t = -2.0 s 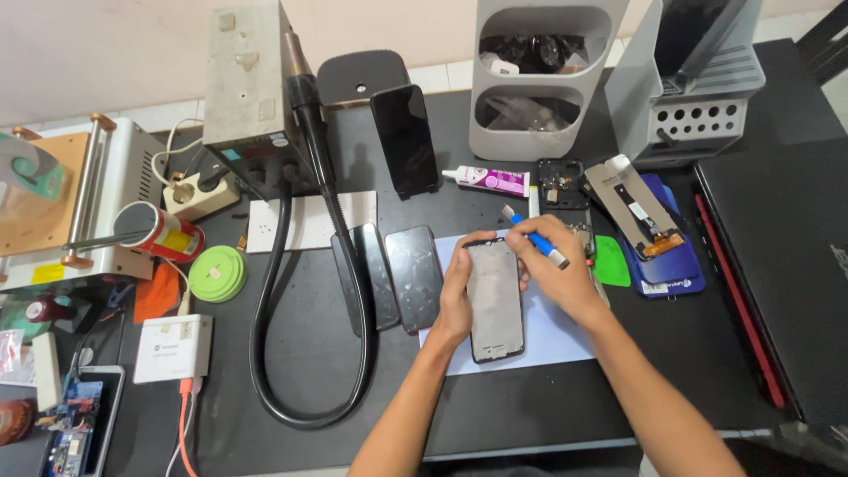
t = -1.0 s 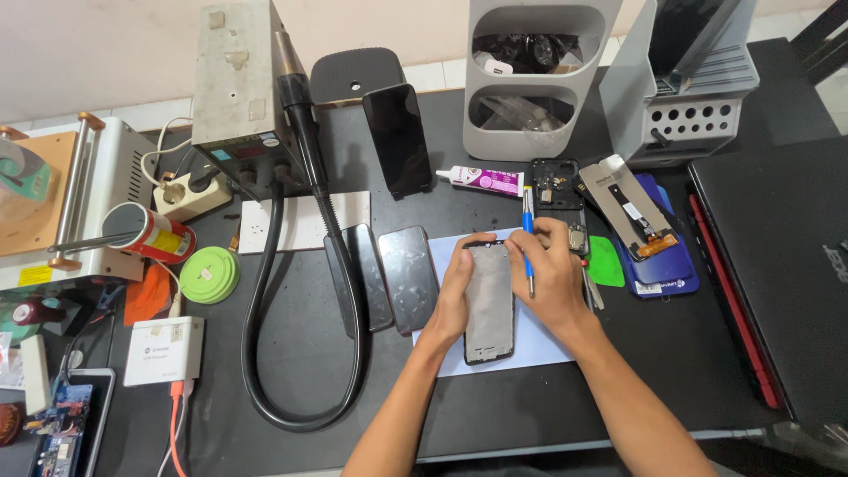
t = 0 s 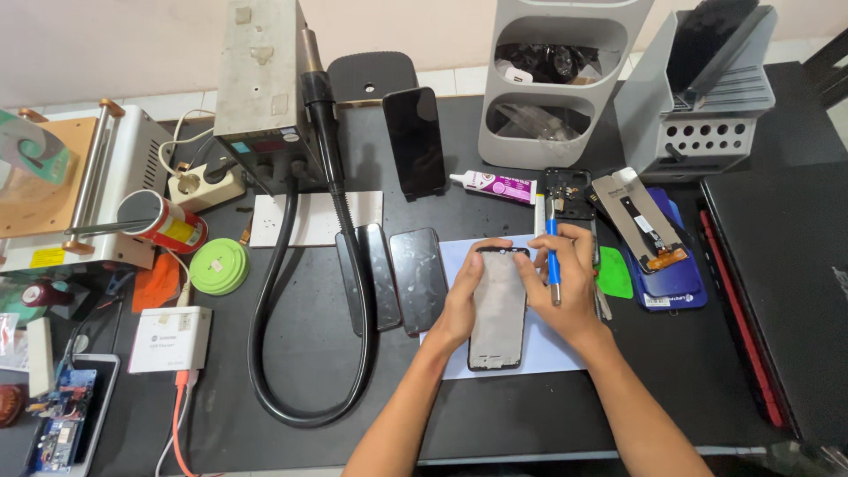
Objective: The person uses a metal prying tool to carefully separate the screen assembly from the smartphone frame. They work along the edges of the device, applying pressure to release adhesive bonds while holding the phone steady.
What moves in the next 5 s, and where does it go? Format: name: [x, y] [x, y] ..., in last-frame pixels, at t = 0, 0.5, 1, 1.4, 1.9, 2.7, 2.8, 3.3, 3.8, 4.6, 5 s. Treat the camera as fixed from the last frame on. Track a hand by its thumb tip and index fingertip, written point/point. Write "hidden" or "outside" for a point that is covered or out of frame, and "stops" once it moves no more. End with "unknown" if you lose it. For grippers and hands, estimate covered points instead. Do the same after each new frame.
blue-handled metal prying tool: [553, 252] [544, 249] [554, 258] [547, 254] [543, 256] [530, 250] [532, 251] [536, 262] [537, 254] [540, 254] [546, 249]
right hand: [523, 259]/[536, 249] [526, 252]/[529, 246] [536, 248]/[539, 251] [518, 253]/[527, 251] [523, 251]/[522, 247] [514, 256]/[518, 247] [515, 257]/[521, 245] [521, 257]/[525, 257] [519, 253]/[523, 249] [519, 256]/[528, 249] [530, 255]/[538, 246]

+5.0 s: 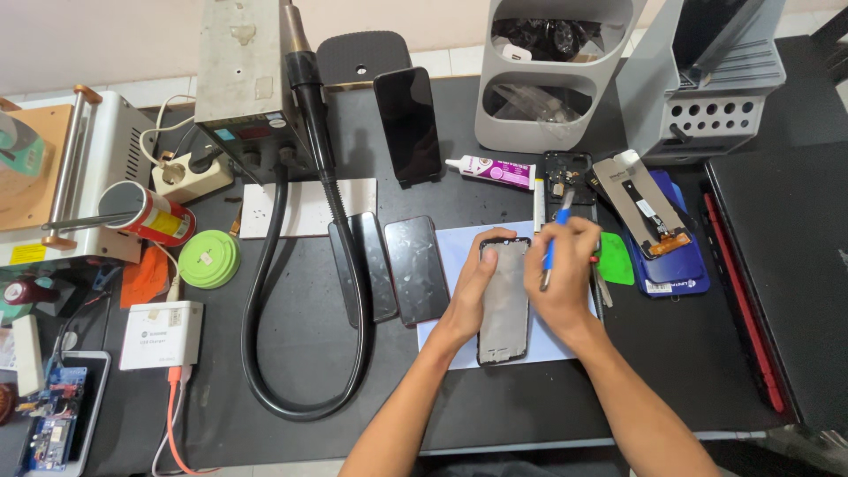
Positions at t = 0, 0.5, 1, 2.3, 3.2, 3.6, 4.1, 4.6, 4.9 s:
left hand: [489, 250]/[511, 237] [473, 248]/[502, 236] [486, 256]/[506, 238] [507, 269]/[514, 243] [503, 265]/[507, 237] [499, 263]/[510, 239] [501, 263]/[507, 239] [506, 265]/[511, 238] [497, 264]/[508, 240]
right hand: [539, 243]/[549, 233] [525, 246]/[532, 241] [528, 243]/[529, 244] [532, 248]/[536, 239] [530, 243]/[532, 238] [535, 239]/[534, 239] [528, 246]/[534, 241] [532, 242]/[540, 233] [549, 236]/[550, 237]

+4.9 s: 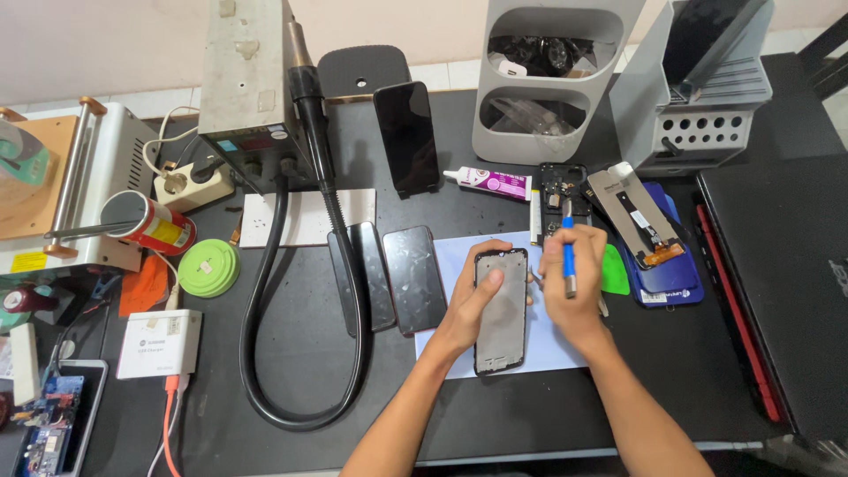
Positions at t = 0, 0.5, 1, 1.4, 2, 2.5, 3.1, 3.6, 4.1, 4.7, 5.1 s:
blue-handled metal prying tool: [568, 248] [551, 256] [552, 257] [552, 257] [555, 252] [551, 256] [554, 258] [568, 255] [555, 259] [567, 258] [556, 257]
left hand: [497, 273]/[508, 249] [480, 263]/[506, 245] [485, 266]/[512, 250] [482, 266]/[508, 249] [493, 272]/[517, 250] [505, 281]/[513, 249] [508, 279]/[511, 248] [510, 278]/[515, 247] [498, 275]/[510, 246] [497, 277]/[512, 243] [506, 282]/[516, 249]
right hand: [548, 245]/[549, 246] [531, 256]/[531, 252] [533, 251]/[529, 259] [532, 258]/[529, 258] [542, 243]/[532, 253] [528, 253]/[526, 256] [526, 256]/[528, 252] [548, 251]/[551, 249] [522, 259]/[533, 248] [541, 249]/[544, 248] [529, 255]/[530, 250]

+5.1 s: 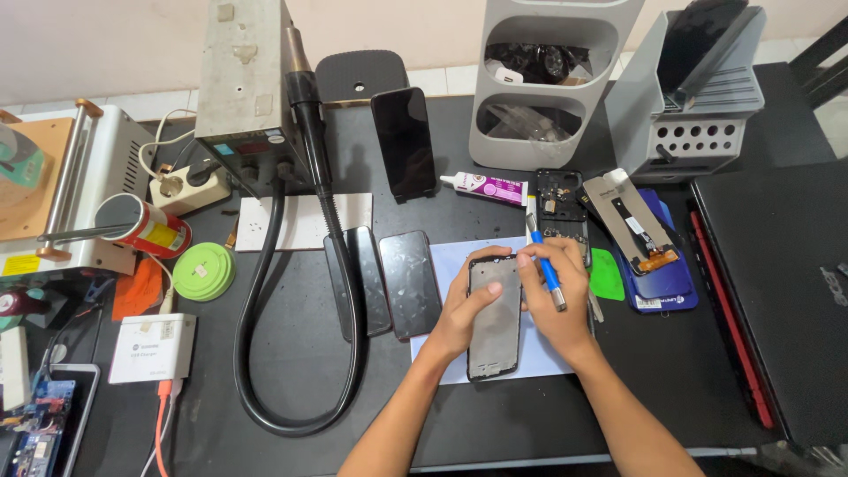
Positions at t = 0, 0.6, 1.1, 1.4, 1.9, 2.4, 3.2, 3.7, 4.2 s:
smartphone frame with grey inner plate: [494, 318] [498, 321] [500, 322] [496, 319] [502, 319] [496, 316] [493, 320] [488, 313] [473, 300]
blue-handled metal prying tool: [546, 262] [549, 266] [551, 266] [550, 265] [543, 262] [553, 260] [540, 263] [553, 258] [630, 232]
left hand: [497, 287]/[507, 255] [507, 297]/[512, 261] [510, 299]/[513, 262] [504, 294]/[508, 258] [511, 290]/[510, 254] [501, 287]/[503, 252] [490, 290]/[505, 255] [476, 276]/[491, 245] [427, 248]/[465, 234]
right hand: [519, 261]/[521, 255] [526, 263]/[528, 257] [533, 266]/[529, 260] [523, 265]/[526, 255] [520, 265]/[529, 251] [533, 267]/[541, 260] [518, 262]/[518, 264] [542, 251]/[534, 237] [601, 225]/[596, 240]

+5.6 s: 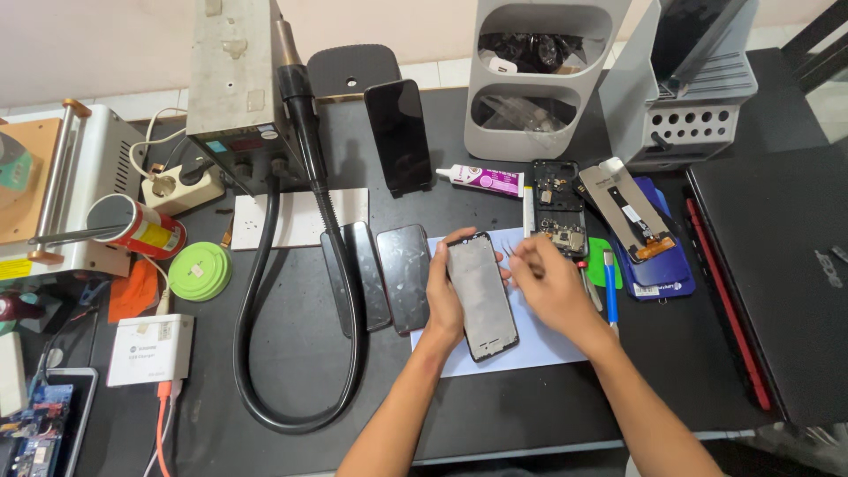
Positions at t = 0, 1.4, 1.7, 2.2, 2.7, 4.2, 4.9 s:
left hand: [438, 244]/[474, 231] [443, 244]/[478, 233] [443, 246]/[480, 235] [441, 252]/[476, 238] [440, 254]/[476, 239] [443, 249]/[483, 244] [447, 248]/[486, 243]
right hand: [513, 263]/[516, 258] [494, 247]/[490, 242] [493, 247]/[492, 245] [492, 249]/[491, 250] [496, 253]/[489, 246] [506, 250]/[494, 251] [502, 259]/[502, 250]

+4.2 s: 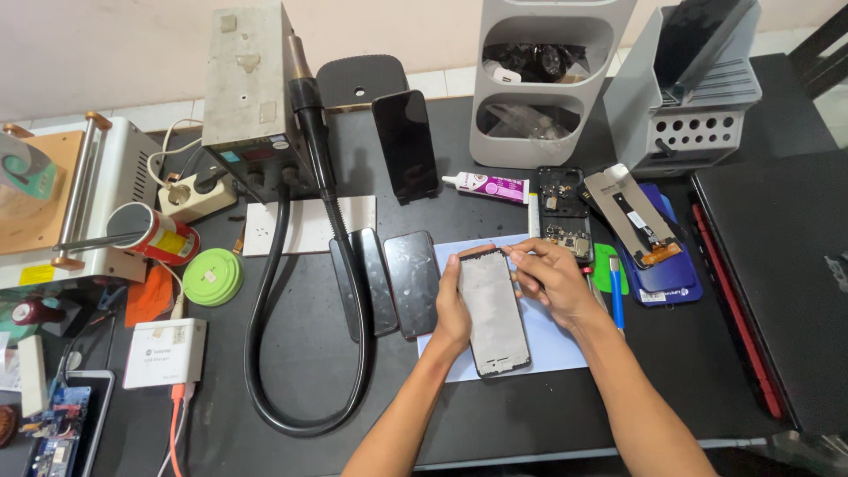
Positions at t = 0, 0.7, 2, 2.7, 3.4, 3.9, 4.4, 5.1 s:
smartphone frame with grey inner plate: [494, 314] [495, 313] [500, 315] [501, 317] [491, 299] [501, 300] [499, 285] [505, 289]
curved metal tweezers: [533, 258] [532, 264] [533, 266] hidden hidden hidden [561, 243] [558, 243]
left hand: [452, 255]/[492, 250] [456, 254]/[495, 249] [469, 254]/[506, 252] [468, 254]/[505, 251] [442, 244]/[483, 231] [456, 248]/[483, 226] [432, 229]/[479, 204] [441, 225]/[489, 204]
right hand: [515, 256]/[504, 257] [512, 265]/[511, 255] [518, 255]/[522, 249] [530, 249]/[532, 246] [515, 259]/[523, 260] [510, 259]/[515, 252] [538, 244]/[547, 246] [525, 242]/[531, 240]

